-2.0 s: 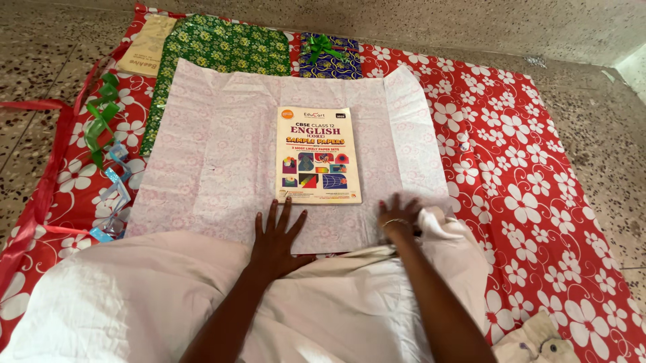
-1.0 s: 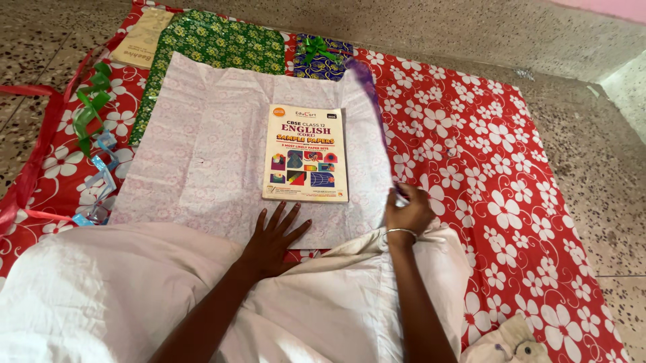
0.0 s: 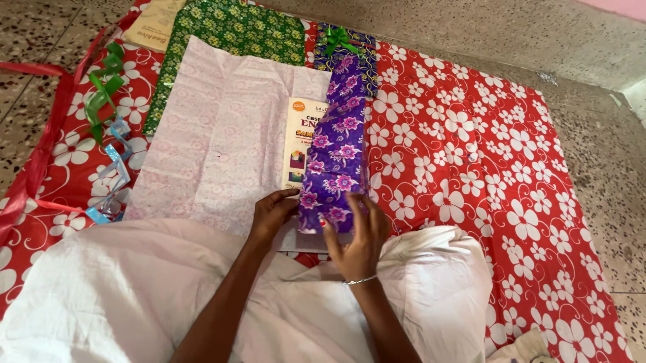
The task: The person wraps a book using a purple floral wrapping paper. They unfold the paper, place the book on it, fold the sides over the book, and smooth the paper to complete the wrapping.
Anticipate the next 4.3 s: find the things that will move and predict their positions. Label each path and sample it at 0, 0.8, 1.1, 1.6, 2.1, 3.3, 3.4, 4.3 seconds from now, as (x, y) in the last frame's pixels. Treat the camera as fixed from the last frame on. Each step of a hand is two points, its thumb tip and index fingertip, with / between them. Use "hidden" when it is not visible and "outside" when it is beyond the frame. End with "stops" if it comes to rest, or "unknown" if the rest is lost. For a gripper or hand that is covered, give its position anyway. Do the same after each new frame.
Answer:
purple floral wrapping paper with white back: (264, 143) (272, 143) (278, 143) (281, 147) (292, 145) (328, 123) (329, 123) (313, 131)
left hand: (295, 202)/(297, 192) (300, 202)/(301, 192) (312, 218)/(311, 200) (319, 234)/(312, 205) (348, 216)/(341, 183) (406, 174)/(399, 145) (405, 173)/(398, 145) (395, 168)/(394, 145)
right hand: (322, 222)/(348, 194) (439, 192)/(438, 202) (441, 200)/(442, 211) (437, 191)/(441, 199) (451, 193)/(458, 206) (438, 178)/(449, 181) (437, 171)/(447, 173) (421, 188)/(417, 193)

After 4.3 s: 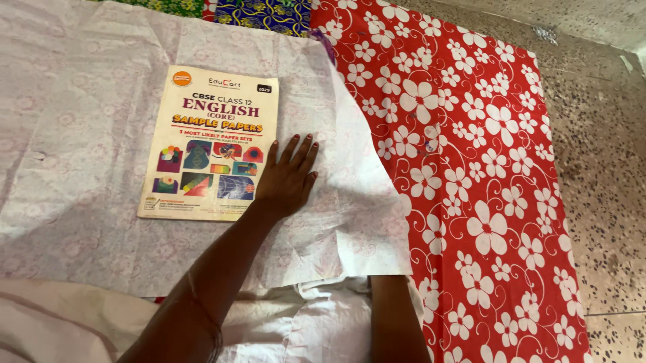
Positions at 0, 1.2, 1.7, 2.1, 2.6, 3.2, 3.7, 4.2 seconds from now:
purple floral wrapping paper with white back: (141, 143) (138, 138) (129, 137) (133, 142) stops
left hand: (314, 174)/(315, 142) (321, 217)/(314, 185) (327, 237)/(311, 192) (316, 222)/(303, 185) (274, 203)/(262, 169) (275, 204)/(262, 170) (309, 212)/(302, 178) (308, 212)/(308, 181)
right hand: (352, 198)/(350, 202) (352, 195)/(350, 197) (364, 200)/(359, 199) (368, 213)/(359, 211) (367, 209)/(354, 206) (374, 196)/(356, 190) (379, 191)/(359, 186) (350, 200)/(329, 203)

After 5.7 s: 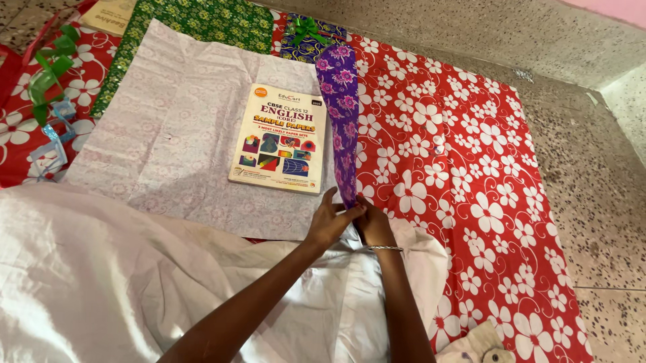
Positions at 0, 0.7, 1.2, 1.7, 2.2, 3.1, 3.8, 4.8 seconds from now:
purple floral wrapping paper with white back: (228, 131) (233, 134) (235, 135) (242, 135) (239, 136) (238, 136) (235, 138) (232, 141)
left hand: (357, 210)/(334, 193) (325, 202)/(323, 197) (324, 213)/(333, 175) (359, 199)/(360, 180) (363, 203)/(361, 175) (362, 222)/(366, 188) (359, 245)/(364, 194) (355, 237)/(355, 201)
right hand: (359, 208)/(358, 200) (353, 223)/(369, 212) (366, 231)/(369, 218) (366, 229)/(366, 217) (366, 235)/(371, 234) (374, 232)/(374, 233) (370, 235)/(376, 239) (354, 226)/(368, 230)

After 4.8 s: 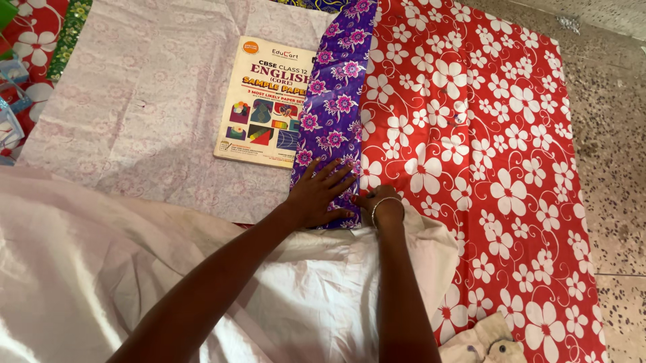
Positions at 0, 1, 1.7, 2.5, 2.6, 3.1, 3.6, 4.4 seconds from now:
purple floral wrapping paper with white back: (214, 103) (223, 90) (226, 88) (225, 95) (227, 95) (225, 98) (225, 96) (228, 90)
left hand: (352, 215)/(355, 175) (358, 152)/(357, 122) (300, 103)/(300, 84) (334, 139)/(351, 110) (339, 136)/(352, 104) (358, 94)/(362, 96) (330, 41)/(336, 62) (339, 65)/(335, 70)
right hand: (353, 200)/(369, 204) (359, 179)/(365, 178) (354, 133)/(372, 119) (353, 133)/(367, 116) stops

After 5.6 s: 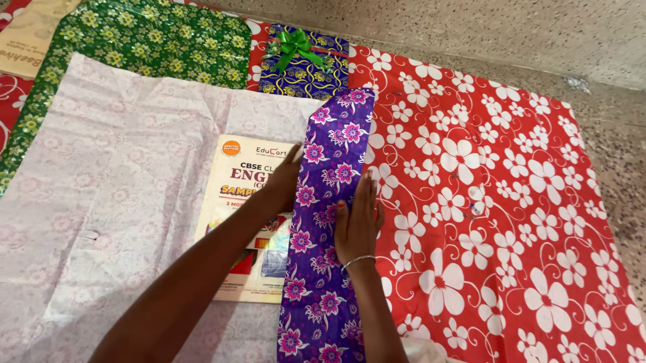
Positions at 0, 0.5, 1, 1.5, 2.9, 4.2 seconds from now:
purple floral wrapping paper with white back: (194, 210) (190, 207) (187, 205) (189, 211) (185, 224) (190, 222)
left hand: (314, 168)/(319, 151) (336, 155)/(337, 134) (339, 158)/(343, 136) (306, 140)/(301, 115) (328, 262)/(329, 224) (357, 243)/(357, 209)
right hand: (345, 201)/(368, 176) (380, 147)/(378, 136) (329, 144)/(343, 124) (342, 130)/(355, 117) (343, 284)/(353, 254) (341, 307)/(344, 276)

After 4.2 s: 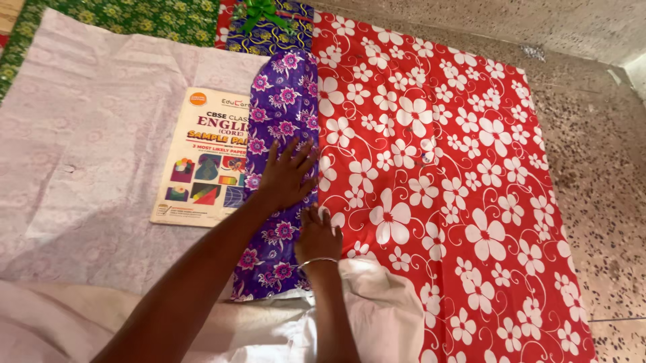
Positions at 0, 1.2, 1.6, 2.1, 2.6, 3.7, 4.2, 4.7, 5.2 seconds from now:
purple floral wrapping paper with white back: (159, 155) (143, 167) (145, 163) (144, 164) (140, 169) (131, 169) (135, 166) (146, 160) (149, 159)
left hand: (317, 179)/(317, 150) (299, 256)/(304, 235) (303, 266)/(304, 229) (302, 265)/(303, 228) (272, 257)/(262, 218) (197, 261)/(169, 224) (204, 260)/(171, 226) (260, 198)/(243, 161) (272, 153)/(262, 118)
right hand: (303, 234)/(306, 209) (324, 269)/(313, 264) (320, 278)/(317, 278) (319, 278)/(320, 282) (289, 251)/(305, 222) (220, 275)/(239, 236) (226, 260)/(245, 230) (284, 204)/(302, 182) (289, 166)/(307, 147)

